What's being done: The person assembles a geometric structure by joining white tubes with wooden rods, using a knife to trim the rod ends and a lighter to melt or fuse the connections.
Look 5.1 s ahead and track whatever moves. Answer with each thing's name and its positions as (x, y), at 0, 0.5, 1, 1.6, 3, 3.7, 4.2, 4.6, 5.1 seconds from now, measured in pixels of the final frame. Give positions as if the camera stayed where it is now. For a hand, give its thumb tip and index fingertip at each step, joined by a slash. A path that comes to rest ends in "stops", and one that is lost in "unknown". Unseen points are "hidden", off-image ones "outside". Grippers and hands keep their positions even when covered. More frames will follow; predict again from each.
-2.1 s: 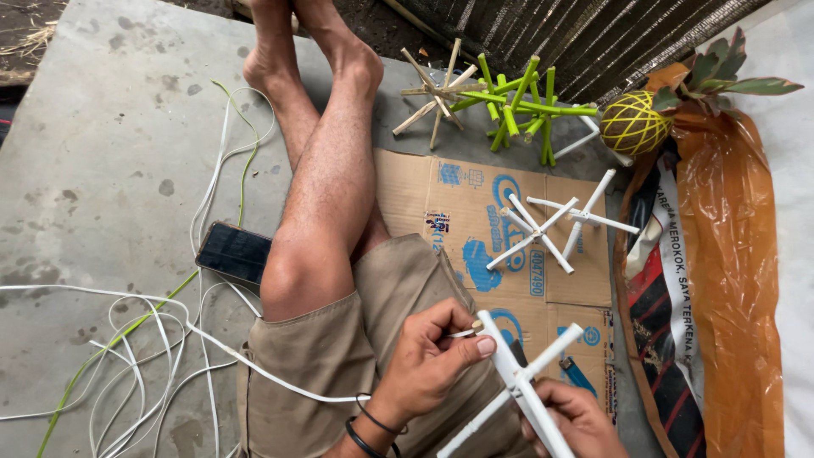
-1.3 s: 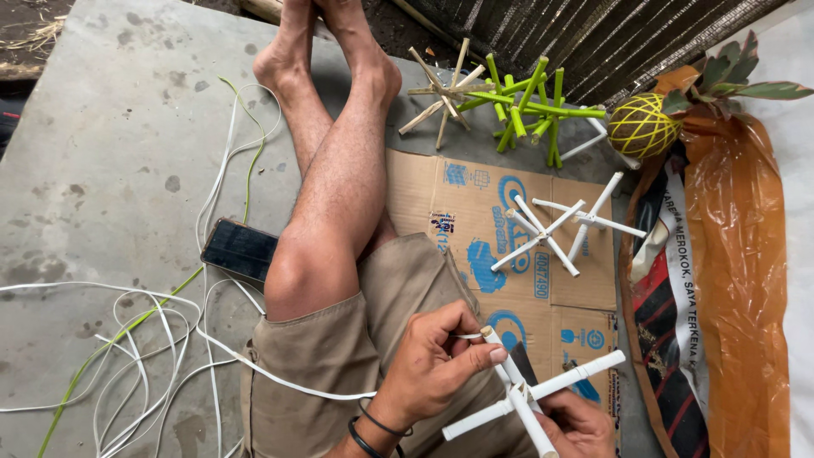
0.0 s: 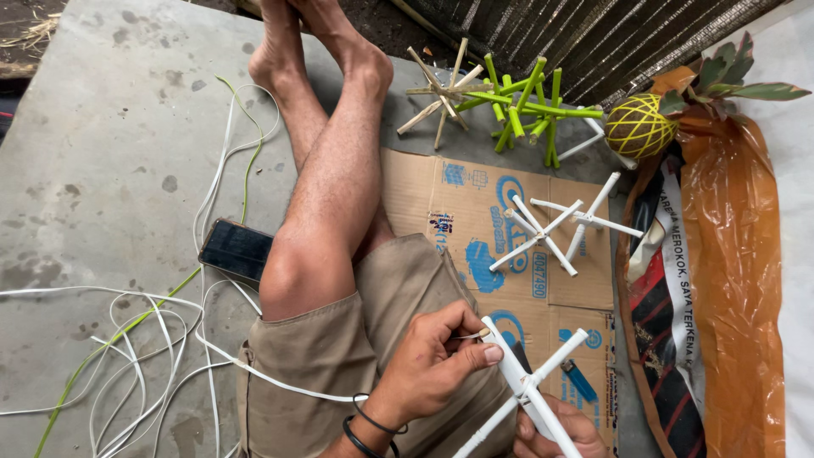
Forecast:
white six-armed stick frame: (525, 387) (522, 384) (485, 385) (490, 388) (501, 410) (503, 412) (508, 414) stops
blue lighter: (579, 380) (579, 380) (579, 380) (570, 375) (561, 358) (565, 331) (562, 344) (554, 347) (550, 347)
long white cord: (242, 365) (240, 364) (259, 360) (262, 358) (256, 366) stops
left hand: (497, 351)/(480, 348) (500, 347)/(464, 349) (493, 351)/(471, 347) (495, 353)/(476, 351) (526, 395)/(510, 376) (523, 392)/(512, 376) (528, 397)/(513, 380) stops
right hand: (549, 405)/(529, 424) (545, 415)/(524, 427) (502, 412)/(494, 400) (562, 379)/(571, 364) (551, 348)/(547, 336) (551, 340)/(558, 305) (539, 351)/(558, 327) (535, 353)/(553, 330) (534, 355)/(550, 332)

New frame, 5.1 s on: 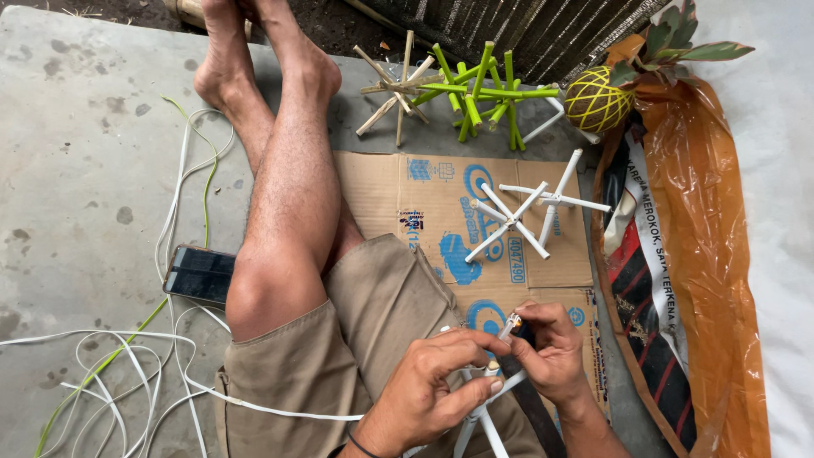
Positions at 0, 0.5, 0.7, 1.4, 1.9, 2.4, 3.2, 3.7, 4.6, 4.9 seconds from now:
short translucent glue stick: (505, 332) (503, 333) (503, 333) (503, 333) (502, 333) (504, 333) (496, 323) (496, 338) (497, 365) (495, 364)
left hand: (495, 388)/(480, 370) (496, 388)/(483, 371) (496, 388)/(482, 371) (495, 387)/(484, 370) (495, 387)/(483, 371) (496, 388)/(482, 371) (491, 379)/(484, 359) (487, 370)/(479, 355) (489, 369)/(481, 357) (488, 367)/(483, 350)
right hand: (509, 339)/(521, 313) (504, 342)/(516, 314) (506, 340)/(518, 313) (506, 339)/(516, 313) (506, 339)/(516, 313) (506, 339)/(514, 312) (527, 329)/(548, 320) (522, 328)/(519, 302) (496, 376)/(514, 362) (492, 374)/(509, 360)

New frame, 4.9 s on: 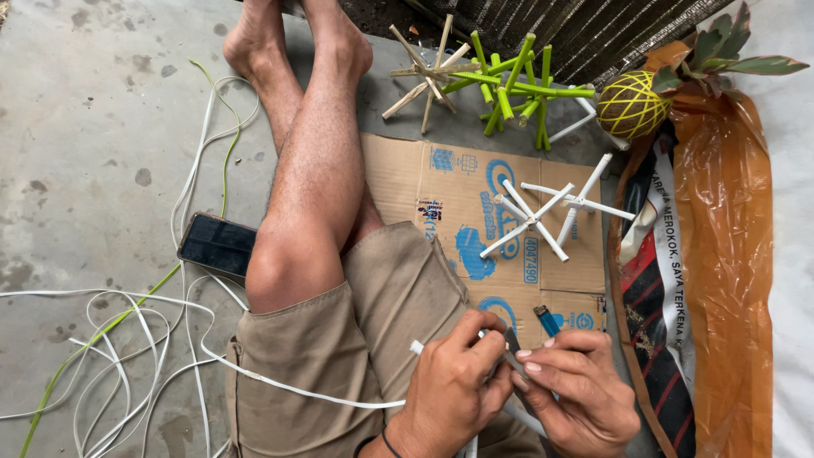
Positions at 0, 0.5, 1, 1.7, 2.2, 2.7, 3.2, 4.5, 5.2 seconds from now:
white six-armed stick frame: (483, 396) (486, 398) (487, 398) (489, 397) (489, 399) (489, 400) (491, 401) (509, 377) (524, 371)
short translucent glue stick: (515, 364) (519, 361) (522, 360) (533, 360) (527, 357) (518, 362) (527, 359) hidden hidden
left hand: (507, 365)/(504, 349) (506, 366)/(498, 350) (506, 365)/(495, 354) (504, 369)/(492, 356) (506, 372)/(499, 355) (505, 369)/(500, 354) (508, 373)/(498, 359) (490, 338)/(484, 328) (472, 338)/(480, 322)
right hand: (510, 373)/(531, 361) (515, 371)/(535, 360) (520, 368)/(540, 359) (538, 372)/(556, 356) (528, 373)/(545, 358) (516, 373)/(537, 364) (530, 372)/(546, 359) (546, 399)/(514, 394) (538, 395)/(517, 395)

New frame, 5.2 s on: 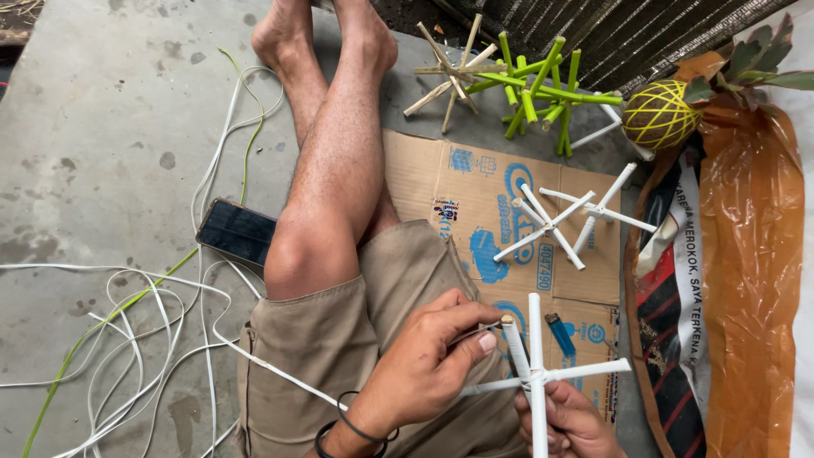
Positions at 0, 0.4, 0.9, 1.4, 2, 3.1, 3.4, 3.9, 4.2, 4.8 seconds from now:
white six-armed stick frame: (535, 378) (552, 371) (564, 374) (561, 374) (558, 373) (551, 370) (546, 371) (545, 372) (543, 378) (540, 383)
left hand: (489, 341)/(498, 325) (484, 333)/(490, 341) (495, 347)/(502, 352) (500, 356)/(503, 360) (506, 359)/(507, 361) (514, 364)/(517, 364) (515, 365)/(518, 366) (516, 367)/(526, 364) (521, 371)/(524, 368) (533, 383)/(536, 381)
right hand: (546, 404)/(524, 401) (563, 395)/(538, 394) (576, 398)/(548, 397) (571, 396)/(545, 391) (564, 389)/(550, 373) (556, 383)/(553, 369) (552, 378)/(556, 366) (561, 378)/(562, 369) (550, 385)/(564, 373) (549, 392)/(562, 382)

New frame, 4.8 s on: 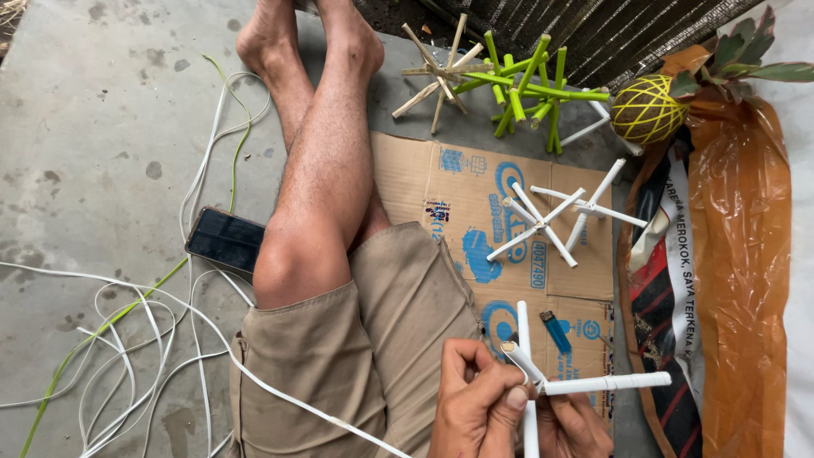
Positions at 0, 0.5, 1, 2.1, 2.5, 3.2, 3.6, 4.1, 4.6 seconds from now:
white six-armed stick frame: (532, 385) (515, 389) (502, 384) (488, 395) (468, 399) (462, 392) (468, 399) (461, 402) (463, 405)
long white cord: (237, 363) (229, 365) (232, 367) (227, 384) (213, 396) (208, 410) (212, 405) (208, 409) (207, 414)
left hand: (522, 387)/(526, 385) (525, 388)/(527, 391) (522, 392)/(522, 392) (520, 419)/(515, 419) (493, 432)/(512, 419) (481, 434)/(489, 420) (488, 445)/(497, 443) (493, 450)/(499, 408) (491, 448)/(501, 410)
right hand: (543, 393)/(555, 383) (516, 394)/(531, 385) (519, 401)/(491, 379) (461, 388)/(446, 374) (465, 389)/(451, 377) (502, 438)/(493, 410) (559, 428)/(550, 387) (514, 440)/(518, 416) (519, 437)/(537, 409)

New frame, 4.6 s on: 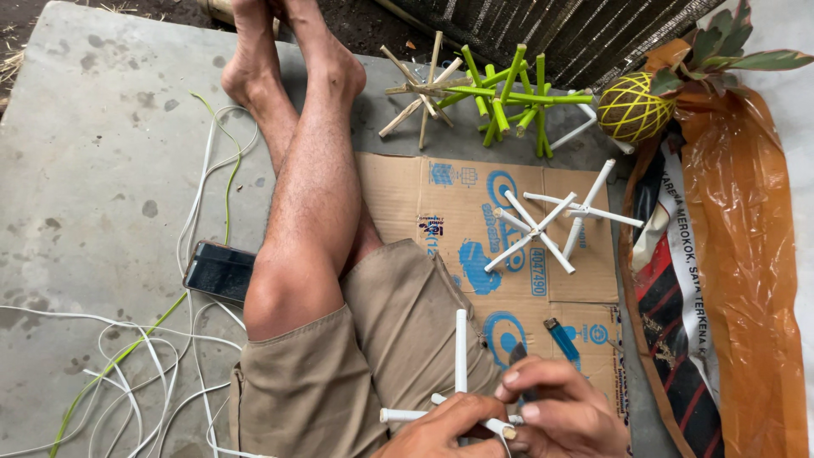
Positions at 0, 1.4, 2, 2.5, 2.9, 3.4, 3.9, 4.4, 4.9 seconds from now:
left hand: (492, 454)/(501, 414) (479, 447)/(481, 445) (481, 448)/(486, 442) (485, 451)/(484, 444) (479, 443)/(481, 437) (484, 443)/(487, 435) stops
right hand: (512, 440)/(527, 410) (508, 425)/(506, 380) (534, 436)/(515, 397) (511, 434)/(517, 400) (511, 447)/(524, 433) (521, 406)/(535, 386) (500, 444)/(509, 403) (531, 456)/(549, 400) (539, 450)/(537, 383)

